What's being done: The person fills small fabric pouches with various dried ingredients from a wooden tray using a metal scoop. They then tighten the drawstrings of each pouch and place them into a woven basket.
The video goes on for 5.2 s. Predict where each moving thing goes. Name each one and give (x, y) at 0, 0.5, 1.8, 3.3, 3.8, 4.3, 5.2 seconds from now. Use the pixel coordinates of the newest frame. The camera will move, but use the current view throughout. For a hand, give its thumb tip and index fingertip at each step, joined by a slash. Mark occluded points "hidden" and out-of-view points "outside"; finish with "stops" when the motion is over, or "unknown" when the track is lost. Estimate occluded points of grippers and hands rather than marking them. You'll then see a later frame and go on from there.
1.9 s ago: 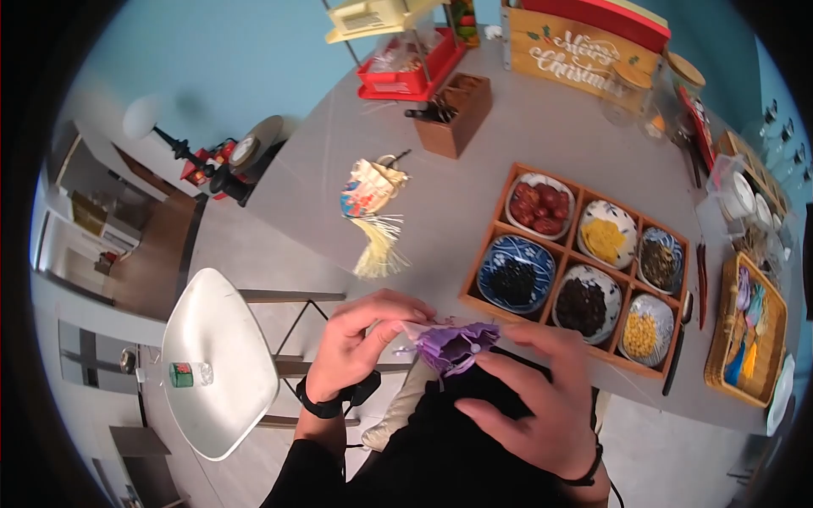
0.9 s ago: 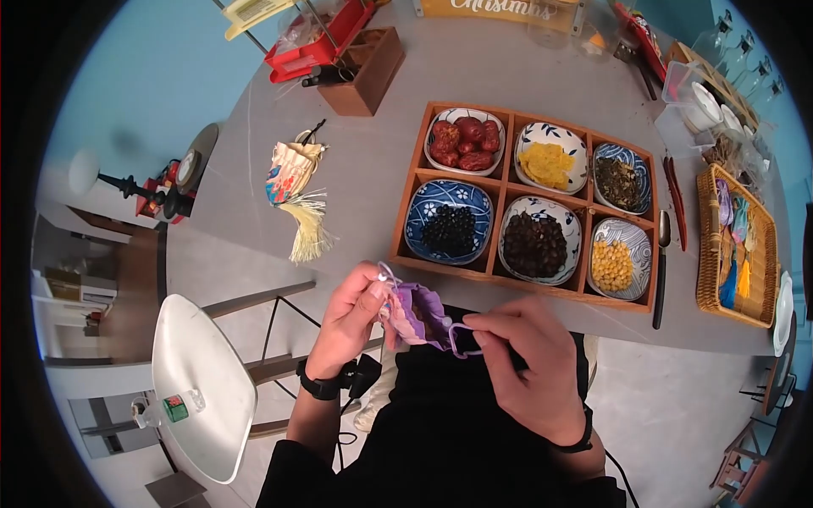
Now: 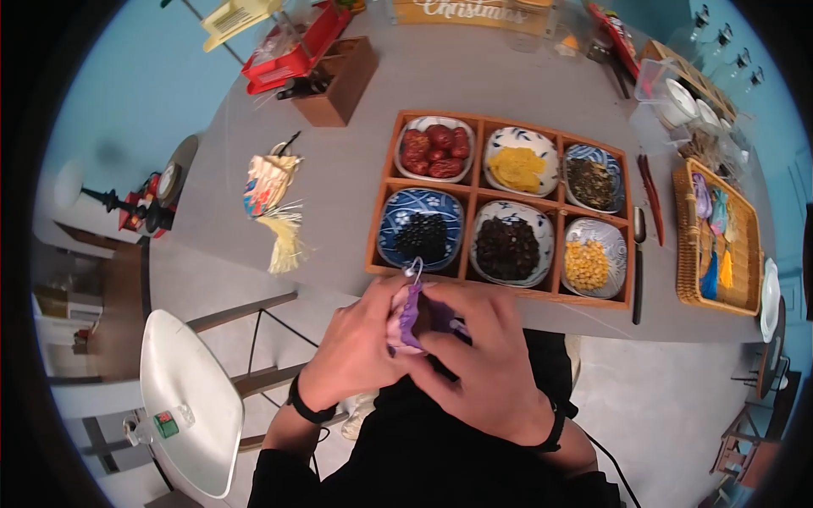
purple drawstring pouch: (410, 319) (428, 342) (422, 334) (609, 231) (565, 210) (571, 210) (600, 285)
metal scoop with black handle: (639, 264) (639, 264) (650, 264) (623, 185) (649, 185) (668, 205) (708, 265)
left hand: (423, 348)/(402, 271) (425, 383)/(432, 314) (440, 373)/(440, 319) (588, 250)/(582, 207) (568, 237)/(552, 184) (575, 240)/(556, 187) (591, 323)/(598, 259)
right hand: (423, 349)/(435, 335) (482, 366)/(463, 351) (656, 302)/(661, 302) (667, 186)/(652, 188) (704, 193)/(688, 191) (730, 207)/(714, 205) (726, 326)/(738, 291)

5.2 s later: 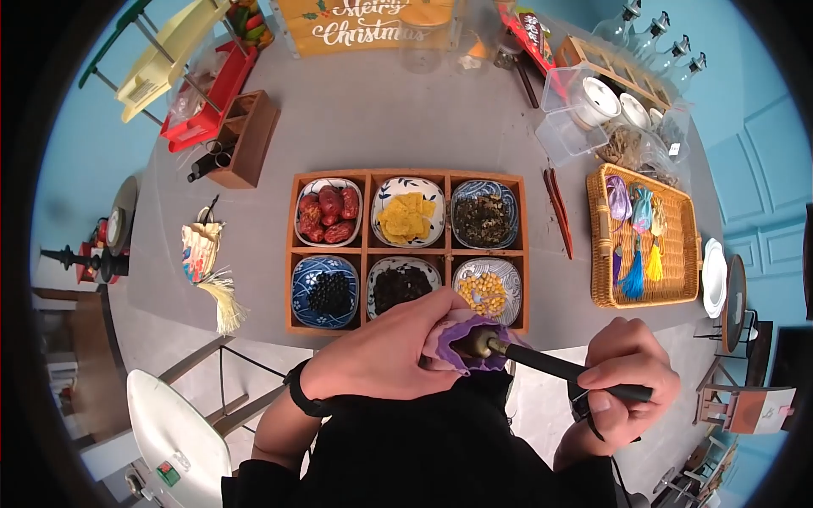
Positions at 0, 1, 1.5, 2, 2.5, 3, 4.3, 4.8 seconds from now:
purple drawstring pouch: (467, 344) (461, 329) (447, 322) (429, 320) (440, 303) (444, 314) (425, 326) (433, 334)
metal scoop with black handle: (540, 361) (541, 205) (522, 226) (521, 224) (574, 247) (492, 312) (549, 211) (525, 230)
left hand: (460, 377)/(466, 321) (448, 352)/(455, 305) (436, 345)/(445, 295) (436, 349)/(431, 296) (447, 332)/(436, 281) (449, 347)/(447, 285) (432, 363)/(432, 302) (433, 361)/(428, 305)
right hand: (581, 394)/(585, 375) (564, 223)/(563, 209) (556, 215)/(547, 219) (564, 215)/(551, 217) (638, 238)/(618, 238) (515, 338)/(512, 314) (568, 230)/(562, 216) (566, 218)/(549, 223)

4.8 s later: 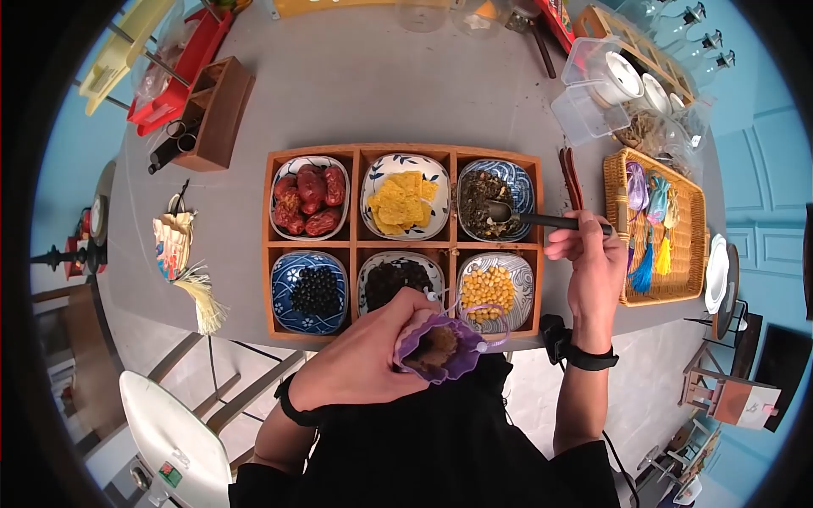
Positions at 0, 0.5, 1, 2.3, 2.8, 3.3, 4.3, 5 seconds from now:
purple drawstring pouch: (437, 348) (436, 334) (449, 313) (429, 307) (442, 284) (488, 283) (505, 333) (559, 297)
metal scoop with black handle: (540, 220) (539, 219) (609, 252) (542, 239) (561, 247) (578, 244) stops
left hand: (438, 378)/(431, 315) (438, 370)/(438, 303) (457, 360)/(447, 292) (441, 347)/(419, 283) (462, 342)/(427, 263) (501, 329)/(483, 257) (549, 328)/(546, 312) (616, 271)/(603, 278)
right hand: (590, 213)/(569, 215) (588, 216)/(567, 216) (682, 262)/(655, 253) (571, 275)/(565, 260) (574, 285)/(580, 276) (522, 308)/(516, 288) (606, 280)/(605, 228) (544, 319)/(573, 290)

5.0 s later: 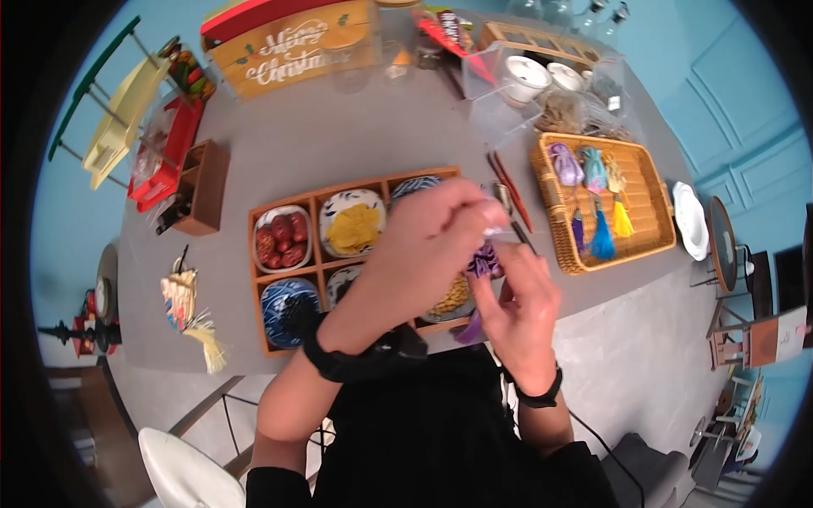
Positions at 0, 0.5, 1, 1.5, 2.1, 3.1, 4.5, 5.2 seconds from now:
purple drawstring pouch: (483, 263) (643, 272) (633, 176) (613, 168) stops
cream pouch with red and blue floral print: (179, 298) (179, 298) (179, 298) (179, 298) (179, 294) (243, 415) (306, 381) (290, 355)
left hand: (491, 210)/(490, 222) (406, 251)/(418, 215) (211, 318)/(222, 300) (185, 316)/(191, 305) (181, 303)/(174, 307) (227, 401)/(232, 400) (328, 410)/(320, 364) (310, 392)/(303, 334)
right hand: (471, 282)/(483, 249) (640, 280)/(641, 280) (628, 165)/(635, 165) (636, 233)/(637, 212) (557, 287)/(550, 279) (277, 428)/(245, 401) (356, 400)/(326, 392) (353, 235)/(343, 220)

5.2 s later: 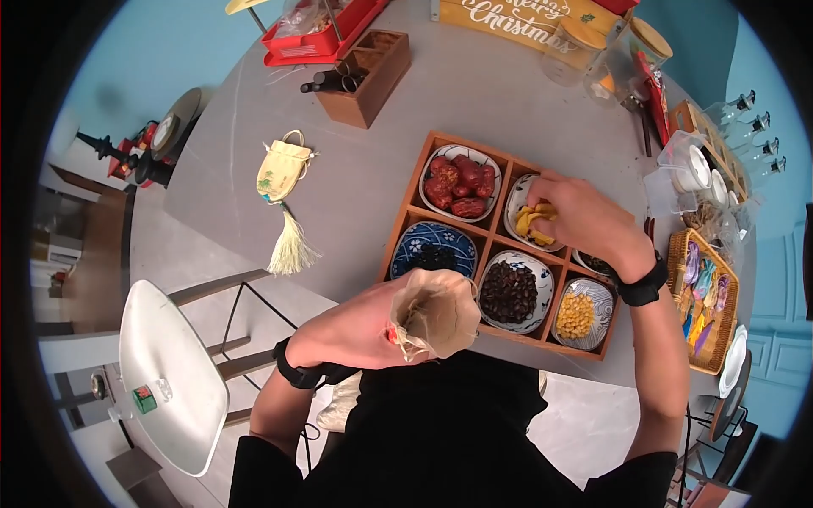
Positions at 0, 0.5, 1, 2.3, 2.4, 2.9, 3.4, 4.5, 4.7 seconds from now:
cream pouch with red and blue floral print: (433, 315) (478, 297) (459, 294) (499, 253) (508, 232) (446, 240) (459, 264) (524, 342) (518, 345)
handful of dried yellow slices: (536, 221) (500, 289) (443, 293) (491, 252) (483, 250) (436, 242) (453, 264) hidden hidden
single dried yellow slice: hidden hidden (540, 211) (517, 297) (517, 297) (510, 306) (548, 224) hidden hidden
left hand: (437, 365)/(462, 299) (480, 340)/(493, 271) (460, 329)/(480, 273) (503, 296)/(512, 248) (493, 272)/(496, 227) (466, 289)/(470, 245) (480, 316)/(477, 247) (507, 323)/(518, 302) (505, 323)/(515, 306)
right hand: (544, 226)/(538, 206) (521, 288)/(525, 267) (560, 216)/(555, 197) (539, 235)/(531, 223) (585, 218)/(578, 205) (526, 303)/(529, 293) (577, 233)/(578, 197) (575, 339)/(568, 321) (558, 340)/(544, 338)

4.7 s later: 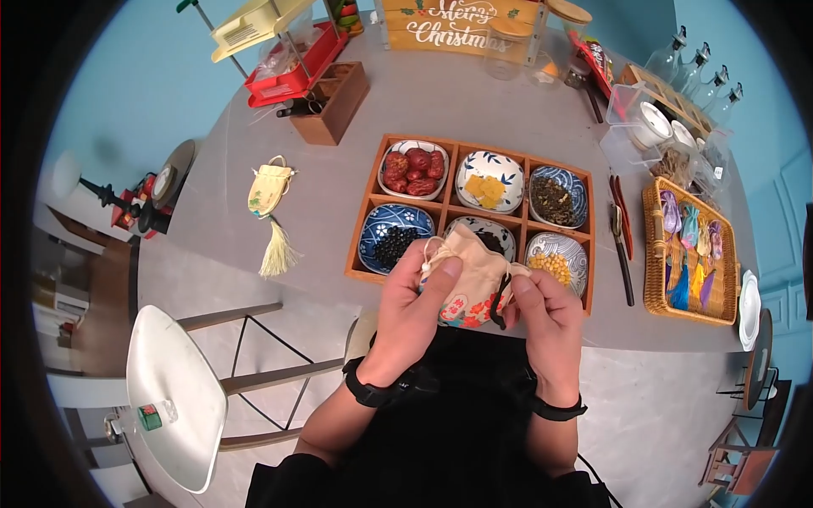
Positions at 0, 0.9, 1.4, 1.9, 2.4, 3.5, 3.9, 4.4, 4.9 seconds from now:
cream pouch with red and blue floral print: (466, 279) (465, 279) (459, 280) (536, 290) (625, 351) hidden hidden hidden hidden
pale yellow pouch with tassel: (269, 188) (269, 188) (269, 188) (269, 188) (269, 188) (269, 188) (269, 185) (260, 210) (319, 304)
left hand: (450, 261)/(462, 249) (391, 250)/(411, 259) (400, 228)/(400, 276) (522, 235)/(514, 285) (527, 273)/(539, 295) (302, 254)/(300, 250) (271, 207)/(258, 190) (219, 235)/(221, 232) (263, 304)/(268, 301)
right hand: (516, 279)/(504, 283) (545, 288)/(539, 298) (576, 259)/(570, 270) (494, 315)/(518, 259) (612, 361)/(622, 343) (722, 249)/(725, 252) (656, 308)/(652, 297) (533, 340)/(519, 331) (324, 297)/(331, 259)

